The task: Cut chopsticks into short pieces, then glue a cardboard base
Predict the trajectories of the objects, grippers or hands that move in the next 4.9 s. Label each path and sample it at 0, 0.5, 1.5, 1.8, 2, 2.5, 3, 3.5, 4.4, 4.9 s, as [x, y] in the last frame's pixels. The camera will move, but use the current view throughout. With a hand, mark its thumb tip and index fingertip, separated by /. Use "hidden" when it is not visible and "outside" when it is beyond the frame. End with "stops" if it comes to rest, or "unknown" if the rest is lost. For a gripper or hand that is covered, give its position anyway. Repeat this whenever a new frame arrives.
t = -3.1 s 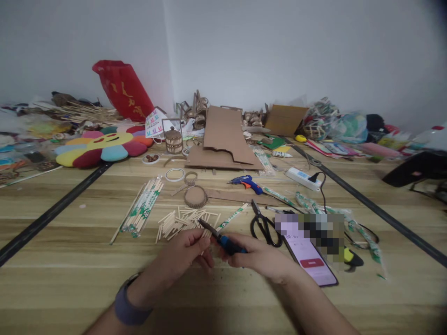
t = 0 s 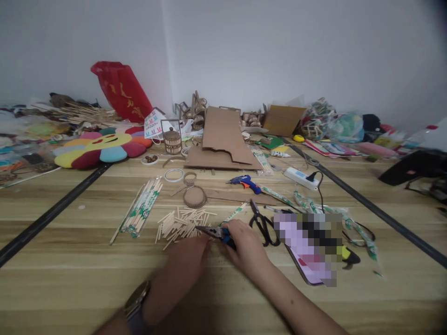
blue-handled pliers: [221, 234] [223, 231] [212, 240] [227, 226] [219, 230] [217, 242] [202, 288] [254, 217] [246, 218] [287, 217]
green-printed plastic chopstick wrapper: [235, 213] [235, 213] [235, 213] [235, 213] [235, 213] [239, 209] [216, 217] [229, 228] [219, 225] [220, 226]
left hand: [208, 240]/[215, 242] [210, 240]/[209, 250] [217, 241]/[219, 243] [193, 217]/[192, 231] [183, 217]/[185, 225] [181, 209]/[186, 210] [213, 236]/[213, 248] [223, 242]/[219, 262] [214, 231]/[211, 249] [213, 232]/[210, 251]
right hand: [229, 243]/[220, 234] [222, 237]/[221, 237] [206, 256]/[207, 218] [223, 233]/[218, 226] [228, 236]/[217, 226] [223, 232]/[216, 236] [202, 267]/[200, 274] [242, 211]/[238, 216] [234, 216]/[231, 218] [284, 221]/[283, 222]

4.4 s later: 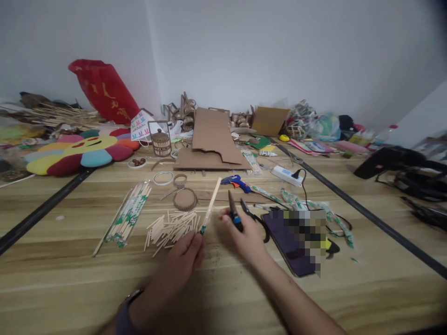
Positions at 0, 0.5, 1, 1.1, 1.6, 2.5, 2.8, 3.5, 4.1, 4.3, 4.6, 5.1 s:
blue-handled pliers: [236, 218] [275, 213] [241, 217] [229, 226] [210, 259] [321, 207] [349, 200] [281, 205] [222, 233] [227, 226] [227, 226] [216, 242]
green-printed plastic chopstick wrapper: [203, 228] [203, 229] [210, 237] [210, 242] [223, 310] [337, 242] [351, 234] hidden hidden hidden hidden hidden
wooden chopstick: [212, 204] [209, 205] [217, 210] [216, 215] [210, 281] [171, 226] [191, 240] [208, 261] [217, 238] [221, 231] [221, 219] [195, 215]
wooden chopstick: [213, 204] [211, 205] [218, 210] [217, 215] [212, 283] [173, 226] [193, 241] [210, 262] [218, 248] [224, 244] [218, 217] [218, 217]
left hand: [205, 233]/[202, 251] [203, 234]/[201, 253] [213, 242]/[213, 259] [216, 244]/[216, 262] [196, 230]/[199, 239] [160, 208]/[160, 216] [178, 215]/[180, 223] [194, 226]/[197, 235] [191, 220]/[196, 225] [196, 225]/[199, 235] [214, 245]/[216, 259] [205, 235]/[207, 246]
right hand: [224, 216]/[222, 219] [273, 217]/[271, 219] [229, 215]/[227, 216] [215, 225]/[218, 232] [210, 271]/[210, 274] [306, 208]/[308, 216] [337, 201]/[343, 211] [255, 219]/[257, 223] [217, 239]/[221, 247] [217, 229]/[225, 239] [213, 228]/[219, 237] [201, 258]/[202, 227]

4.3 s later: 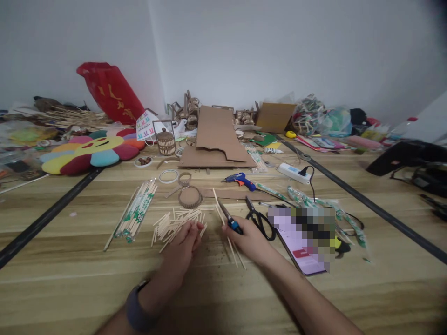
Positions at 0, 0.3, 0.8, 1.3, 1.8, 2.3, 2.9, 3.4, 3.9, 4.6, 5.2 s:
blue-handled pliers: [233, 223] [232, 223] [222, 239] [225, 234] [211, 244] [222, 232] [220, 236] [224, 239] [220, 242] stops
wooden chopstick: [226, 228] [226, 217] [201, 212] [189, 201] [197, 204] [194, 205] [199, 202] [206, 206] [217, 216] stops
wooden chopstick: [229, 241] [229, 222] stops
left hand: [201, 222]/[204, 232] [219, 242]/[222, 255] [210, 232]/[212, 243] [205, 226]/[208, 233] [209, 231]/[211, 239] [207, 227]/[209, 231] [205, 227]/[205, 231] [205, 233]/[205, 242] [215, 243]/[220, 252] [215, 246]/[219, 258] [210, 244]/[209, 262]
right hand: [222, 227]/[230, 236] [219, 225]/[224, 234] [207, 254]/[207, 224] [207, 245]/[215, 235] [210, 264]/[204, 253] [211, 251]/[214, 229] [216, 249]/[213, 241] [227, 255]/[222, 253] [225, 260]/[220, 257] [229, 265]/[224, 259] [226, 261]/[219, 259]

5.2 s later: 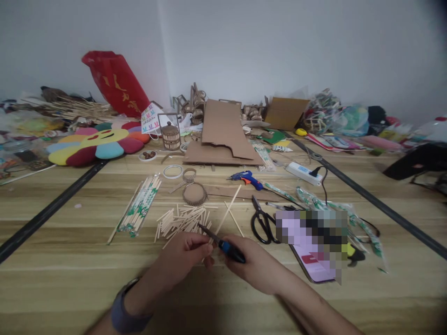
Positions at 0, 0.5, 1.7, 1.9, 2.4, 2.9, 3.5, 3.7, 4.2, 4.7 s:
blue-handled pliers: [223, 246] [224, 243] [223, 241] [229, 235] [228, 230] [221, 232] [226, 236] [224, 238] [223, 242] [217, 242]
wooden chopstick: [225, 217] [224, 217] [227, 212] [204, 189] [242, 222] [245, 225] [232, 230] [233, 230] [228, 234] [215, 215]
left hand: [215, 245]/[213, 263] [220, 241]/[219, 258] [216, 238]/[212, 254] [203, 223]/[204, 235] [210, 243]/[212, 250] [202, 248]/[209, 246] [219, 236]/[216, 250] [222, 240]/[219, 257] [226, 253]/[223, 266] [219, 245]/[222, 241]
right hand: [231, 263]/[223, 260] [233, 270]/[220, 257] [228, 260]/[220, 253] [228, 249]/[222, 242] [227, 237]/[224, 230] [226, 239]/[225, 235] [227, 246]/[218, 235] [225, 251]/[214, 225] [221, 251]/[210, 228] [213, 255]/[211, 223]

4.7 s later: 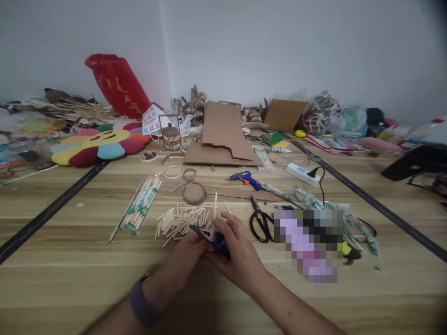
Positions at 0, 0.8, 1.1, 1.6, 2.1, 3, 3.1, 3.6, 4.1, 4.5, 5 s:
blue-handled pliers: [216, 240] [234, 231] [230, 239] [225, 243] [225, 244] [222, 241] [224, 243] [224, 243] [222, 238] [232, 235] [223, 232]
wooden chopstick: [214, 214] [206, 205] [212, 210] [219, 225] [220, 227] [218, 224] [218, 225] [220, 225] [219, 216] [222, 223] [241, 223]
left hand: [217, 243]/[220, 240] [208, 225]/[203, 234] [211, 231]/[208, 240] [221, 242]/[218, 253] [221, 243]/[218, 255] [216, 238]/[212, 253] [217, 238]/[214, 254] [217, 237]/[211, 255] [211, 230]/[207, 246] [208, 235]/[208, 249] [205, 242]/[212, 238]
right hand: [212, 253]/[210, 222] [233, 246]/[230, 243] [232, 255]/[229, 253] [229, 263]/[224, 261] [232, 266]/[227, 263] [227, 264]/[221, 258] [229, 267]/[221, 259] [230, 266]/[222, 259] [226, 257]/[216, 248] [232, 239]/[224, 227] [226, 240]/[222, 233]

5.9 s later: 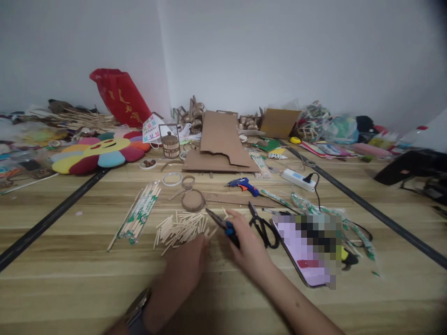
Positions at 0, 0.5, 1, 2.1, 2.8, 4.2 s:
blue-handled pliers: [228, 228] [257, 187] [254, 187] [216, 234] [215, 234] [220, 236]
wooden chopstick: [216, 229] [213, 217] [211, 219] [211, 242] [210, 243] [213, 251]
left hand: [200, 242]/[204, 250] [197, 236]/[199, 247] [199, 236]/[202, 248] [203, 244]/[207, 252] [205, 243]/[208, 253] [216, 239]/[214, 253]
right hand: [230, 235]/[224, 222] [256, 197]/[256, 191] [253, 192]/[250, 189] [219, 241]/[214, 234] [220, 242]/[214, 236] [224, 244]/[211, 236]

